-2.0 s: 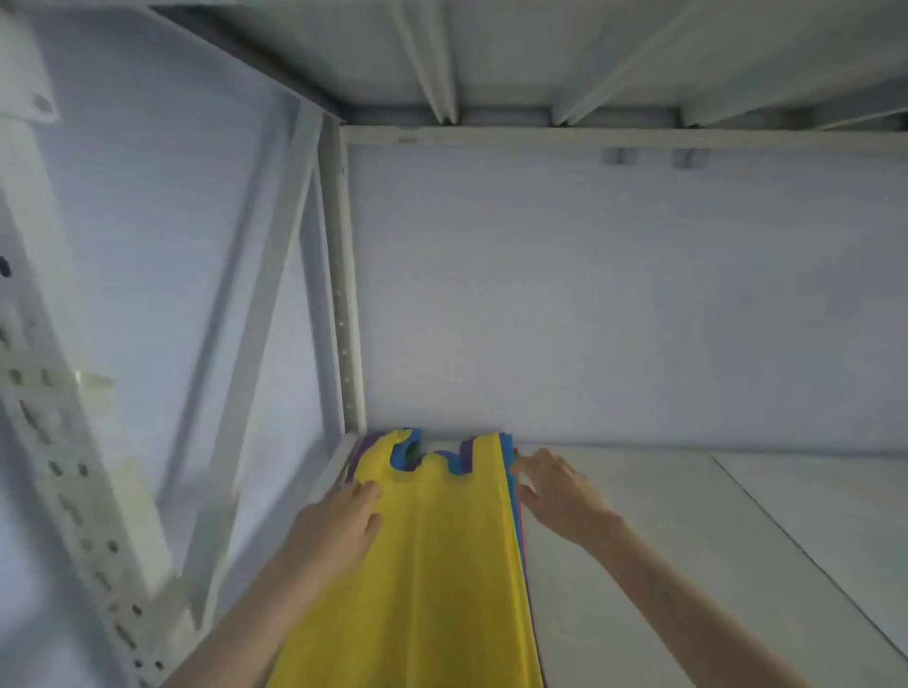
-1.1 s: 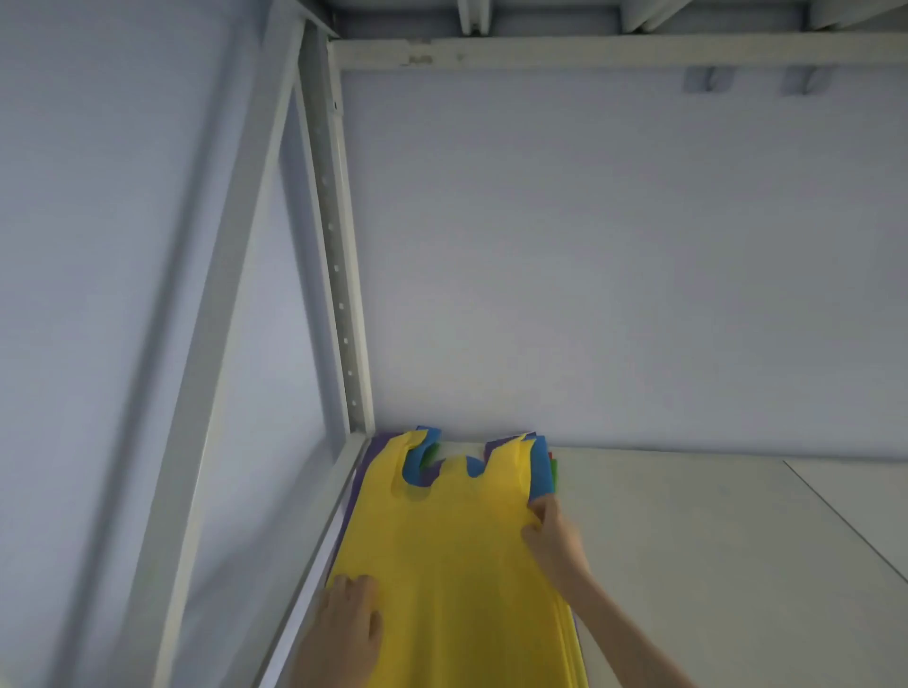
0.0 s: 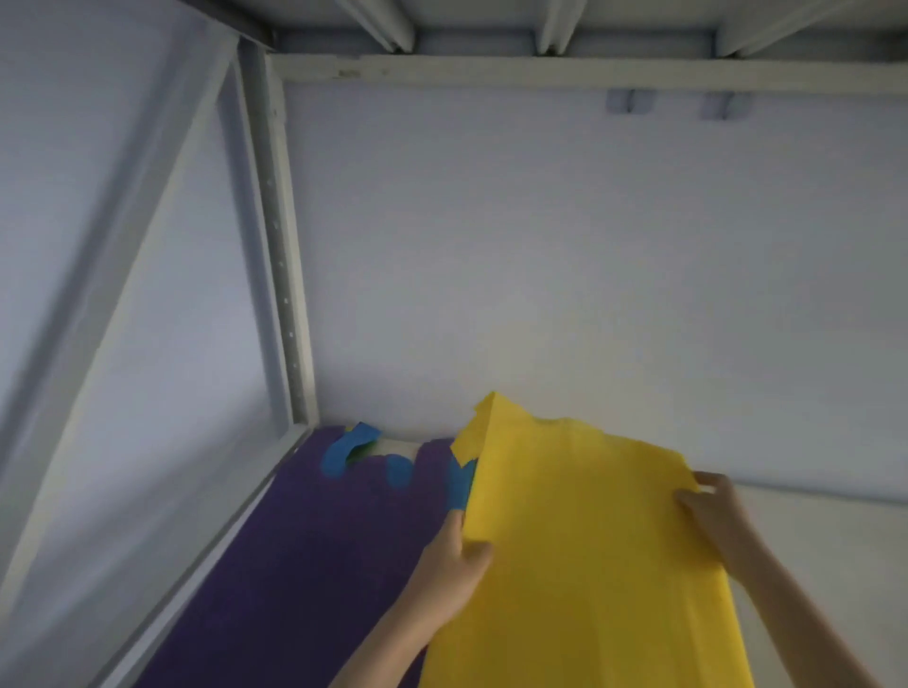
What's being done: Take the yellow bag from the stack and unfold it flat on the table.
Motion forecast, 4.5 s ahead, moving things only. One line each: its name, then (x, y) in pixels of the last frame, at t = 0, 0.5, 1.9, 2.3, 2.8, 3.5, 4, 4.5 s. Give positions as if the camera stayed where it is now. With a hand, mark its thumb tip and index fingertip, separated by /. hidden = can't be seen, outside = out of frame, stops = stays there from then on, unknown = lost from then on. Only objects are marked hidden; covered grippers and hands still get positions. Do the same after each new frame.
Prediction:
yellow tote bag: (589, 575) (639, 619) (637, 643) stops
purple tote bag: (319, 582) (319, 582) (319, 582) (349, 605) (402, 620) (405, 626) (809, 592) outside
left hand: (486, 535)/(467, 496) (540, 642)/(517, 626) (276, 567)/(253, 548) (273, 554)/(252, 547) (300, 566)/(277, 573) (325, 556)/(330, 560) (699, 485)/(688, 482) (810, 655)/(799, 664)
right hand: (678, 499)/(688, 483) (717, 588)/(708, 579) (423, 520)/(450, 508) (399, 519)/(439, 516) (458, 544)/(465, 542) (490, 500)/(496, 487) (882, 448)/(863, 433) outside

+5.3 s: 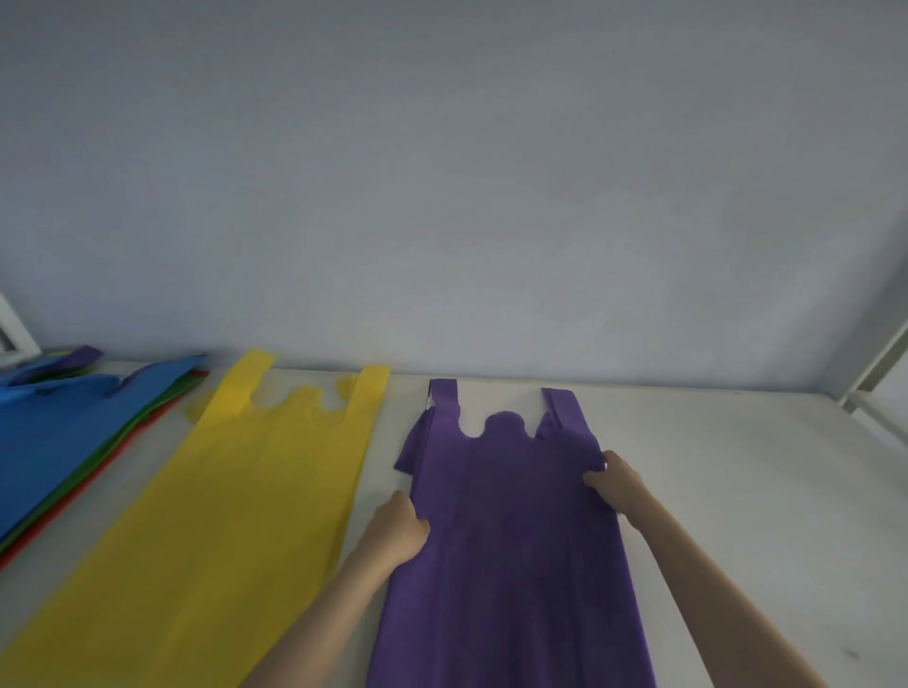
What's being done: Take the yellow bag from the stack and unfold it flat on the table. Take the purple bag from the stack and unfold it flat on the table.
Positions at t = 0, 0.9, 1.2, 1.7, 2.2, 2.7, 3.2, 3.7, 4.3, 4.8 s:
purple tote bag: (511, 556) (517, 546) (512, 547) (498, 558) (361, 472) stops
blue tote bag: (57, 440) (57, 440) (57, 440) (57, 440) (57, 440) (122, 526) (112, 528) (115, 531) (86, 536) (94, 531)
left hand: (419, 512)/(411, 506) (417, 531)/(419, 530) (413, 525)/(405, 522) (374, 490)/(369, 470) outside outside outside outside outside outside
right hand: (589, 477)/(596, 469) (586, 474)/(577, 465) (584, 479)/(587, 480) (561, 476)/(573, 437) (223, 424)/(229, 404) (47, 458)/(111, 446) (18, 460)/(61, 430) (59, 452)/(94, 432) (33, 449)/(59, 424) (75, 428)/(116, 438)

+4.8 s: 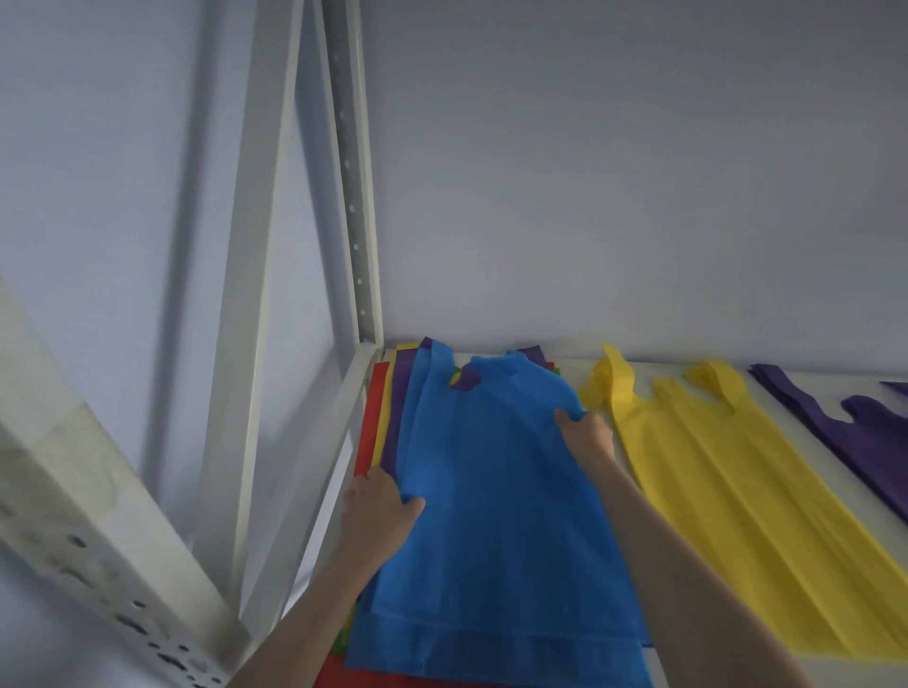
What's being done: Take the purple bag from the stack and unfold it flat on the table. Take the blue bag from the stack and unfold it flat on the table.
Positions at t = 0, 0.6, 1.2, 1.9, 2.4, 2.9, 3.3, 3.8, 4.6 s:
blue tote bag: (497, 511) (492, 524) (613, 483) outside outside outside outside outside outside
left hand: (416, 491)/(391, 492) (408, 487)/(401, 495) (600, 439)/(561, 421) outside outside outside outside outside (747, 441)/(717, 428)
right hand: (560, 414)/(570, 424) (562, 420)/(575, 422) (703, 380)/(691, 365) outside outside outside outside outside (865, 408)/(837, 390)

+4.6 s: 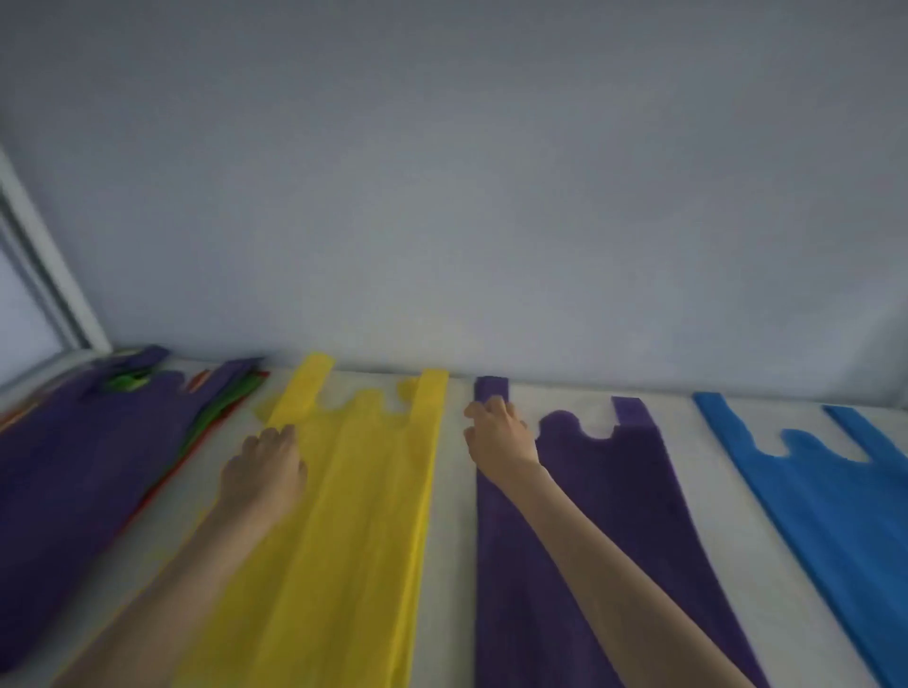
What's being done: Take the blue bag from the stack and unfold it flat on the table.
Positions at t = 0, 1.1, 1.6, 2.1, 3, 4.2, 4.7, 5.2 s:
purple tote bag: (78, 482) outside outside outside (100, 461) (595, 548) (593, 555) (476, 467)
left hand: (295, 454)/(286, 440) outside outside outside (40, 344)/(36, 381) (490, 502)/(486, 524) (462, 498)/(448, 498) (247, 434)/(244, 433)
right hand: (471, 422)/(470, 403) (146, 434)/(162, 413) (178, 436)/(209, 425) (186, 426)/(214, 429) (282, 350)/(303, 347) (659, 471)/(660, 476) (667, 471)/(671, 442) (454, 418)/(443, 402)

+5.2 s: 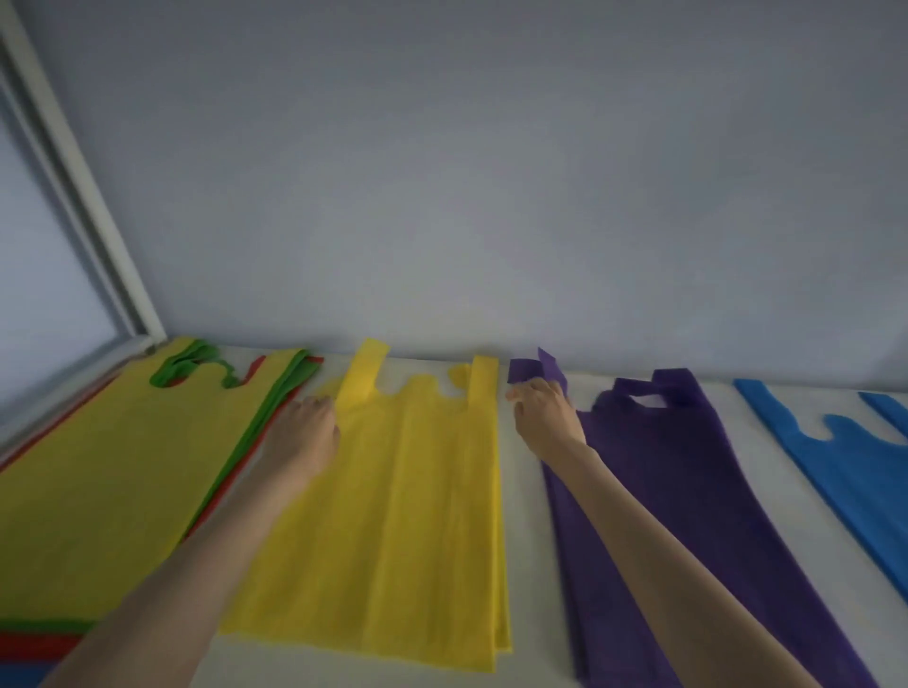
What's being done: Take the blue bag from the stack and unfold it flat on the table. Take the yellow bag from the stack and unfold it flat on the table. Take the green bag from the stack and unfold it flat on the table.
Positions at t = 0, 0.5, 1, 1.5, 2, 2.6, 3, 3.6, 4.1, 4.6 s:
yellow tote bag: (121, 482) (121, 482) (126, 491) (117, 489) (112, 489) (175, 457) (352, 410) (395, 510) (374, 504) (374, 504)
left hand: (331, 415)/(324, 414) (60, 455)/(51, 450) (64, 471)/(42, 448) (55, 476)/(23, 447) (50, 449)/(17, 436) (94, 394)/(113, 392) (264, 346)/(270, 343) (306, 477)/(298, 472) (241, 438)/(246, 441) (56, 453)/(46, 439)
right hand: (525, 400)/(510, 386) (247, 416)/(250, 427) (224, 432)/(268, 415) (199, 433)/(250, 411) (213, 412)/(238, 422) (306, 373)/(324, 362) (466, 340)/(472, 325) (486, 443)/(495, 435) (449, 420)/(456, 394) (239, 418)/(268, 413)

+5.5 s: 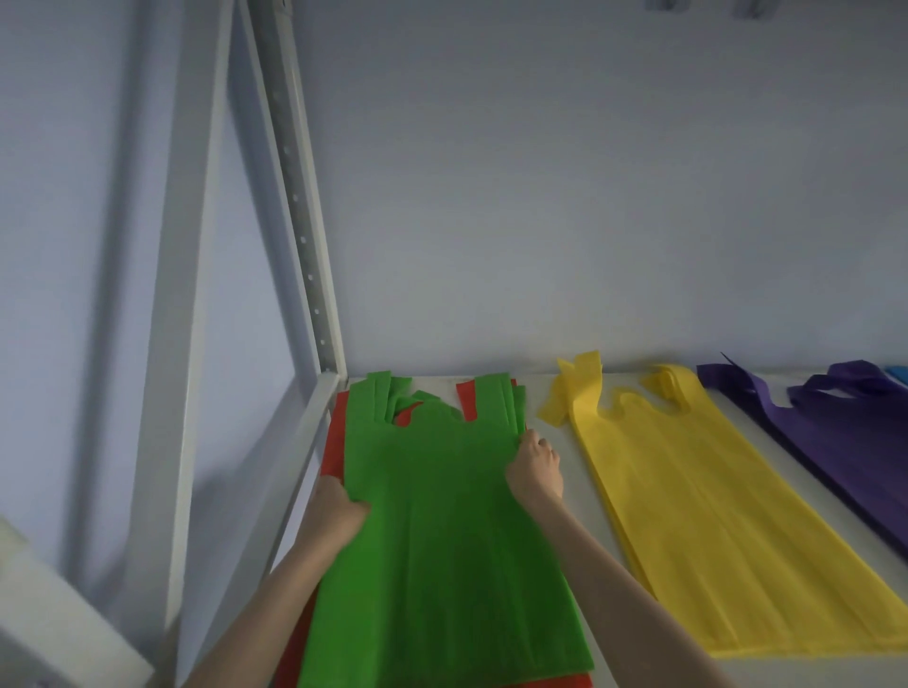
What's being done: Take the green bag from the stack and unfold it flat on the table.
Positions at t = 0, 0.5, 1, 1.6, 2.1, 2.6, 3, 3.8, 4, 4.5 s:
green tote bag: (440, 539) (451, 540) (403, 567) (401, 566) (435, 561) (446, 572) (479, 597) outside outside outside
left hand: (365, 508)/(344, 480) (367, 516)/(356, 476) (313, 541)/(303, 523) (320, 534)/(308, 521) (335, 534)/(332, 531) (353, 528)/(334, 519) (375, 541)/(355, 529) outside outside outside
right hand: (529, 465)/(530, 437) (530, 479)/(527, 460) (490, 476)/(507, 462) (470, 471)/(513, 451) (521, 471)/(526, 470) (532, 473)/(535, 453) (562, 481)/(560, 461) outside outside (541, 637)/(541, 626)

